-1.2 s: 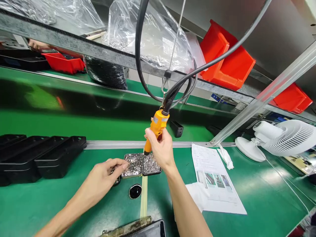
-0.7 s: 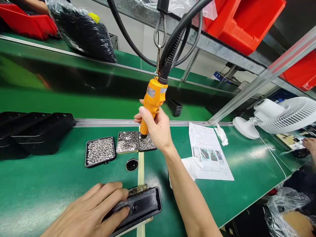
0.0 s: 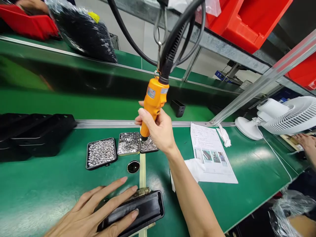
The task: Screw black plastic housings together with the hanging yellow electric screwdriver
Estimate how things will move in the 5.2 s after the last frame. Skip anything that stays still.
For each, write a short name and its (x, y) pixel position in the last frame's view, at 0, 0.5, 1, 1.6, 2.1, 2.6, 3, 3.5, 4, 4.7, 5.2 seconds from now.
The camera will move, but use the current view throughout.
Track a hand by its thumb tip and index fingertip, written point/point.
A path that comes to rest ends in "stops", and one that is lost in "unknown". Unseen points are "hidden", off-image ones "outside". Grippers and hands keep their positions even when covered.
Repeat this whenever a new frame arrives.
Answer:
yellow electric screwdriver: (153, 105) (155, 112) (151, 113) (156, 117) (139, 126) (127, 129) (128, 128) (125, 128) (124, 127) (134, 134) (133, 136)
small silver screw: hidden hidden hidden (110, 164) (117, 184) (118, 186) (106, 185) (104, 187) (105, 186) (110, 169) (110, 170)
left hand: outside/(134, 213) (111, 152)/(108, 151) (113, 152)/(109, 150) (106, 161)/(108, 164) (117, 184)/(116, 172) (115, 181)/(119, 172) (116, 182)/(121, 168) stops
right hand: (138, 109)/(139, 106) (132, 114)/(133, 105) (127, 116)/(129, 105) (124, 115)/(125, 100) (100, 134)/(110, 148) (85, 136)/(108, 160) (82, 137)/(104, 155) (86, 139)/(106, 156) (89, 138)/(106, 155) (117, 135)/(128, 142) (116, 137)/(127, 144)

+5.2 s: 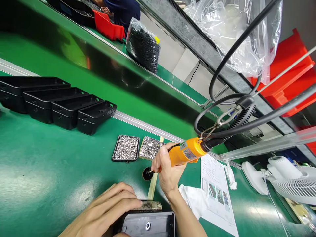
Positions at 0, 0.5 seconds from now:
yellow electric screwdriver: (183, 153) (222, 160)
small silver screw: (148, 173) (157, 188)
left hand: (133, 236)/(143, 208) outside/(135, 205)
right hand: (162, 145)/(163, 153) (194, 146)/(192, 160)

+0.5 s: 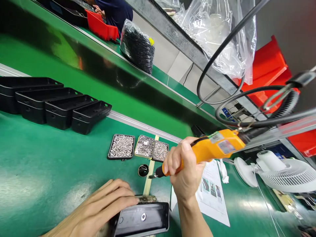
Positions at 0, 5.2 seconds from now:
yellow electric screwdriver: (207, 150) (174, 110)
right hand: (184, 139)/(183, 152) (160, 155)/(160, 152)

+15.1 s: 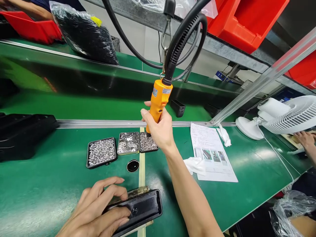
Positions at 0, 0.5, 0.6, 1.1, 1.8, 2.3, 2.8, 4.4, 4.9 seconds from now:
yellow electric screwdriver: (159, 104) (157, 104) (157, 104) (158, 106) (161, 114) (149, 125) (145, 124) (139, 132) (136, 135)
small silver screw: hidden hidden hidden hidden (109, 165) (119, 182) (119, 183) (106, 167) (106, 168)
right hand: (141, 109)/(145, 104) (141, 109)/(144, 104) (140, 108)/(143, 104) (139, 106)/(144, 100) (134, 105)/(135, 102) (107, 123)/(116, 132) (99, 128)/(110, 139) (114, 131)/(126, 136) (110, 134)/(124, 137)

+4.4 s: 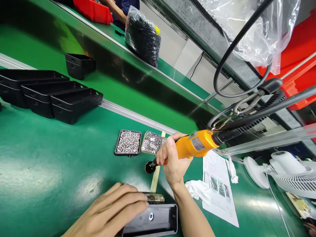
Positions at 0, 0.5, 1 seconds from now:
yellow electric screwdriver: (190, 146) (185, 147) (226, 157)
small silver screw: (151, 166) (148, 166) (157, 181)
right hand: (169, 135)/(171, 142) (162, 136)/(167, 142) (201, 139)/(201, 149)

